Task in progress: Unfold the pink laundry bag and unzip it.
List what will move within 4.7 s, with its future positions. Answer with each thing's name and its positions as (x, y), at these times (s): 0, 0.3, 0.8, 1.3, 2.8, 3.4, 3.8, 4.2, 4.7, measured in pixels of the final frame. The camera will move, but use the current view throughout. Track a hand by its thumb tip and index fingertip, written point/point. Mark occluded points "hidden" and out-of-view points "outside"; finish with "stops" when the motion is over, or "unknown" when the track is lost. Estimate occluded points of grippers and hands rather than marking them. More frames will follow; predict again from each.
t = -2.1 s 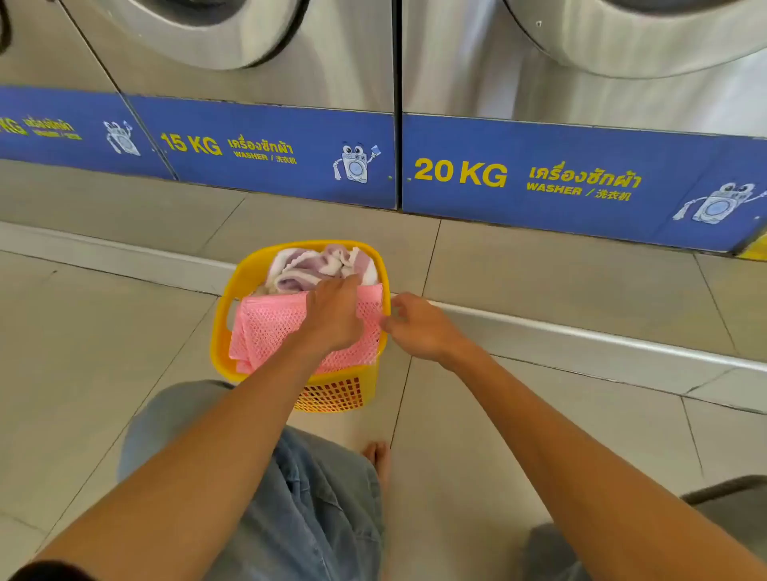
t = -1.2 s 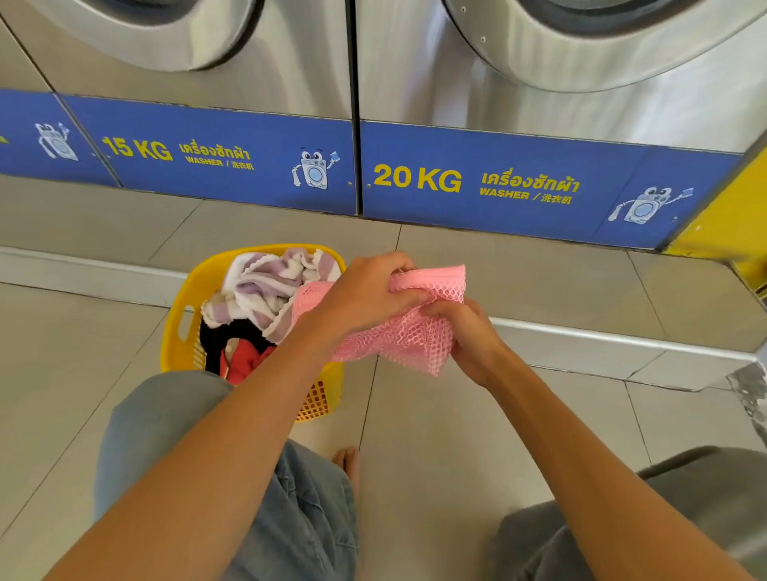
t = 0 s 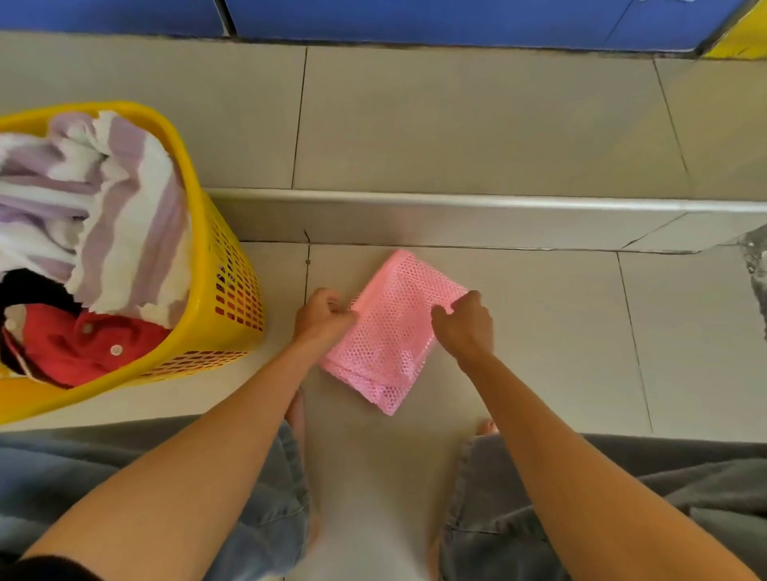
pink mesh laundry bag: (392, 329) (398, 321) (394, 320) (377, 310) (387, 315) (379, 310) (383, 314) (383, 304) (422, 313)
left hand: (354, 315)/(344, 299) (399, 370)/(378, 328) (370, 331)/(367, 331) (317, 323)/(327, 321) (380, 380)/(368, 335) (385, 326)/(393, 310) (366, 246)/(378, 249) (356, 259)/(365, 264) (411, 366)/(410, 355)
right hand: (435, 309)/(456, 305) (413, 346)/(410, 344) (432, 331)/(430, 316) (389, 360)/(398, 327) (429, 347)/(459, 350) (417, 293)/(409, 301) (414, 346)/(449, 347) (461, 288)/(461, 286) (447, 314)/(447, 308)

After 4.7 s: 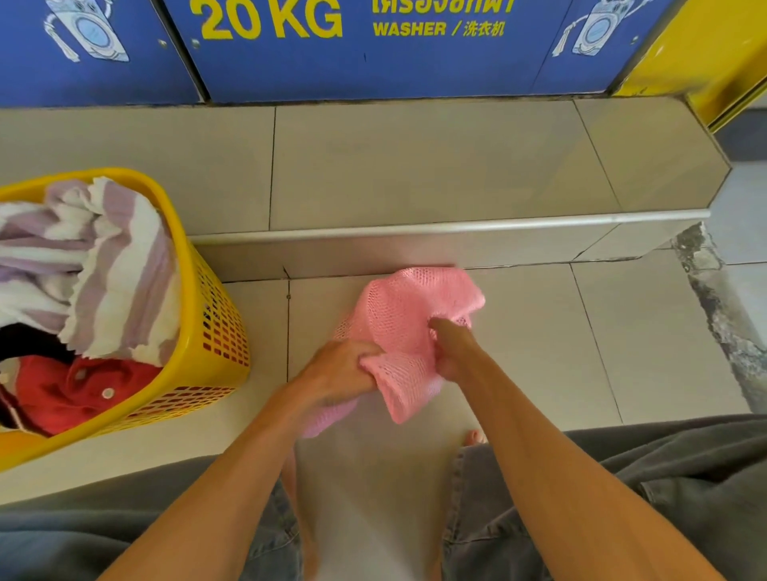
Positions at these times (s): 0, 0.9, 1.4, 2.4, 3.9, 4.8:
pink mesh laundry bag: (398, 333) (384, 386) (391, 351) (402, 341) (407, 339) (413, 381)
left hand: (391, 383)/(390, 373) (368, 354)/(367, 352) (278, 328)/(275, 322) (373, 428)/(361, 415) (363, 410)/(356, 391) (376, 395)/(363, 395)
right hand: (422, 333)/(422, 327) (379, 358)/(376, 367) (509, 304)/(516, 307) (387, 409)/(385, 402) (373, 386)/(364, 380) (370, 313)/(360, 313)

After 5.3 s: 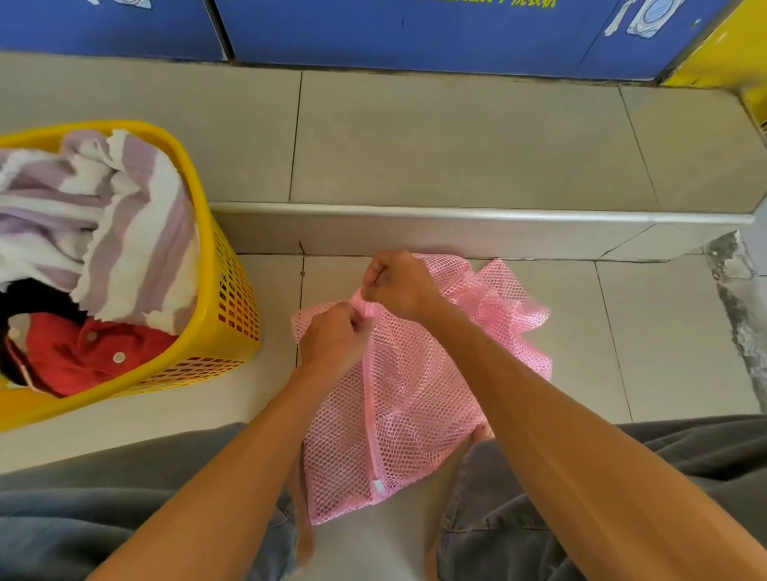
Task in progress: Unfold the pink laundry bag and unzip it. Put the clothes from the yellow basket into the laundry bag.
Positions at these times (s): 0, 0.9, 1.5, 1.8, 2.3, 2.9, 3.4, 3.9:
pink mesh laundry bag: (413, 377) (415, 380) (409, 353) (412, 353) (413, 360) (390, 375) (379, 375) (370, 364)
purple and white striped towel: (102, 228) (102, 228) (102, 228) (102, 228) (102, 228) (102, 228) (102, 228) (89, 211)
left hand: (376, 314)/(364, 323) (353, 306)/(343, 315) (317, 276)/(330, 272) (346, 317)/(358, 295) (377, 344)/(379, 330) (356, 360)/(363, 318) (273, 284)/(296, 273) (197, 261)/(101, 209)
right hand: (371, 294)/(368, 288) (363, 342)/(375, 331) (399, 267)/(391, 269) (391, 295)/(406, 275) (397, 296)/(389, 299) (371, 288)/(367, 301) (361, 272)/(349, 270) (356, 263)/(345, 259)

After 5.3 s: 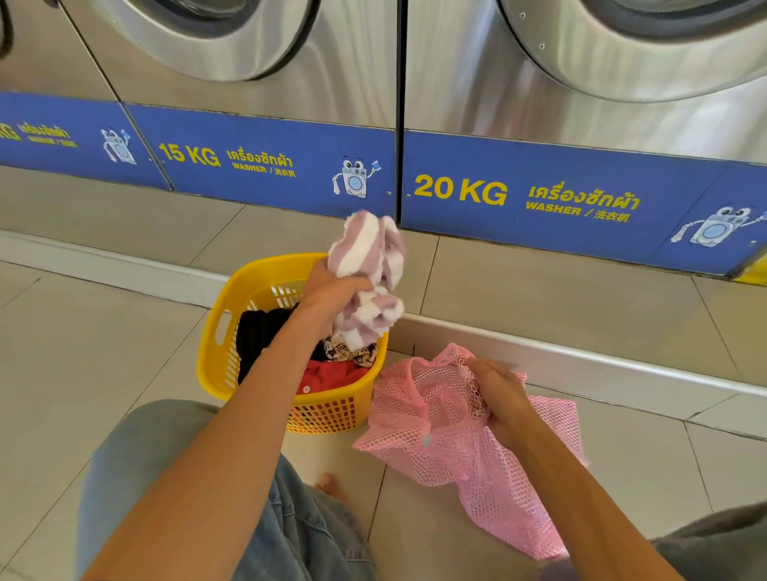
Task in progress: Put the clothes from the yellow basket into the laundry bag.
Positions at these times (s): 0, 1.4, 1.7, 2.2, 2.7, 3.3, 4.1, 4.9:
pink mesh laundry bag: (467, 443) (512, 468) (513, 479) (509, 467) (489, 466) (481, 462) (481, 451) (487, 453)
purple and white striped towel: (366, 278) (465, 458) (465, 465) (464, 423) (455, 432) (447, 416) stops
black and cream patterned garment: (350, 350) (350, 350) (350, 350) (350, 350) (350, 350) (355, 315) (373, 278) (440, 294)
left hand: (370, 288)/(356, 269) (484, 447)/(487, 457) (484, 457)/(483, 463) (481, 411)/(468, 409) (470, 405)/(458, 388) (378, 347)/(353, 300) (361, 281)/(355, 272) (414, 312)/(408, 282)
right hand: (466, 362)/(458, 359) (512, 380)/(510, 372) (516, 377)/(525, 367) (506, 368)/(473, 381) (505, 383)/(496, 373) (482, 375)/(470, 369) (483, 359)/(470, 356) (506, 357)/(489, 352)

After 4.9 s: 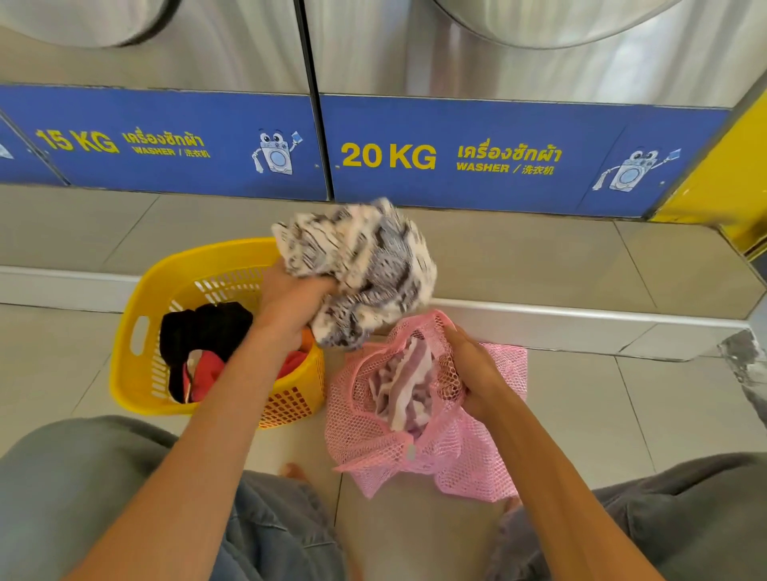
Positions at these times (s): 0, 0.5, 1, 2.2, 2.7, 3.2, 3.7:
pink mesh laundry bag: (434, 419) (449, 420) (454, 419) (428, 415) stops
black and cream patterned garment: (360, 270) (415, 393) (440, 384) (493, 361) stops
red buttoned shirt: (213, 374) (213, 374) (213, 374) (229, 373) (249, 323) (288, 324) (288, 329)
left hand: (342, 291)/(331, 260) (429, 385)/(433, 372) (456, 386)/(453, 362) (290, 367)/(273, 358) (238, 279)/(245, 274) (280, 284)/(299, 299) (282, 301)/(296, 306)
right hand: (443, 323)/(428, 320) (443, 322)/(426, 313) (472, 330)/(455, 327) (415, 328)/(403, 328) (420, 326)/(406, 326) stops

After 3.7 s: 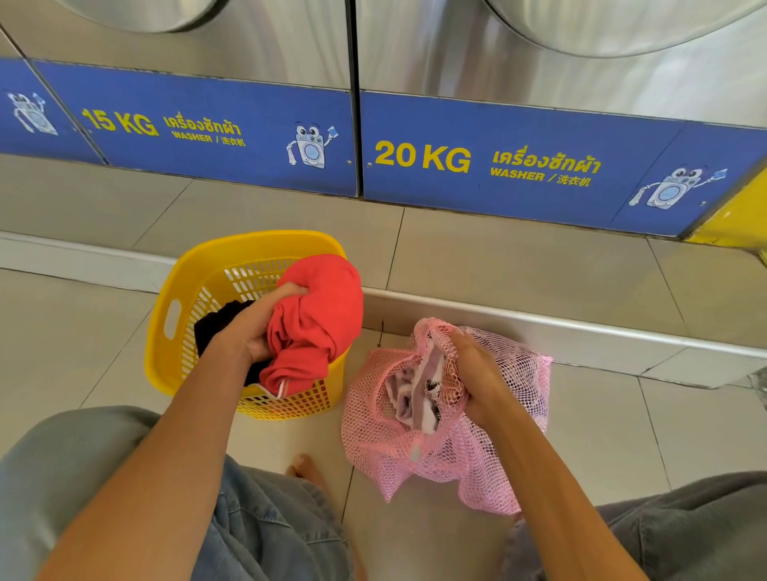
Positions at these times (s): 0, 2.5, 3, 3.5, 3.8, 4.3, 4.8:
pink mesh laundry bag: (448, 419) (475, 406) (479, 432) (460, 430) (447, 420) (451, 421) (459, 428)
red buttoned shirt: (314, 321) hidden (452, 439) stops
black garment: (219, 326) (219, 326) (219, 326) (219, 326) (255, 344) (284, 346) (313, 235)
right hand: (451, 330)/(436, 330) (481, 334)/(460, 339) (508, 348)/(489, 353) (454, 341)/(440, 355) (437, 329)/(428, 330) (453, 332)/(445, 331) (471, 339)/(462, 337)

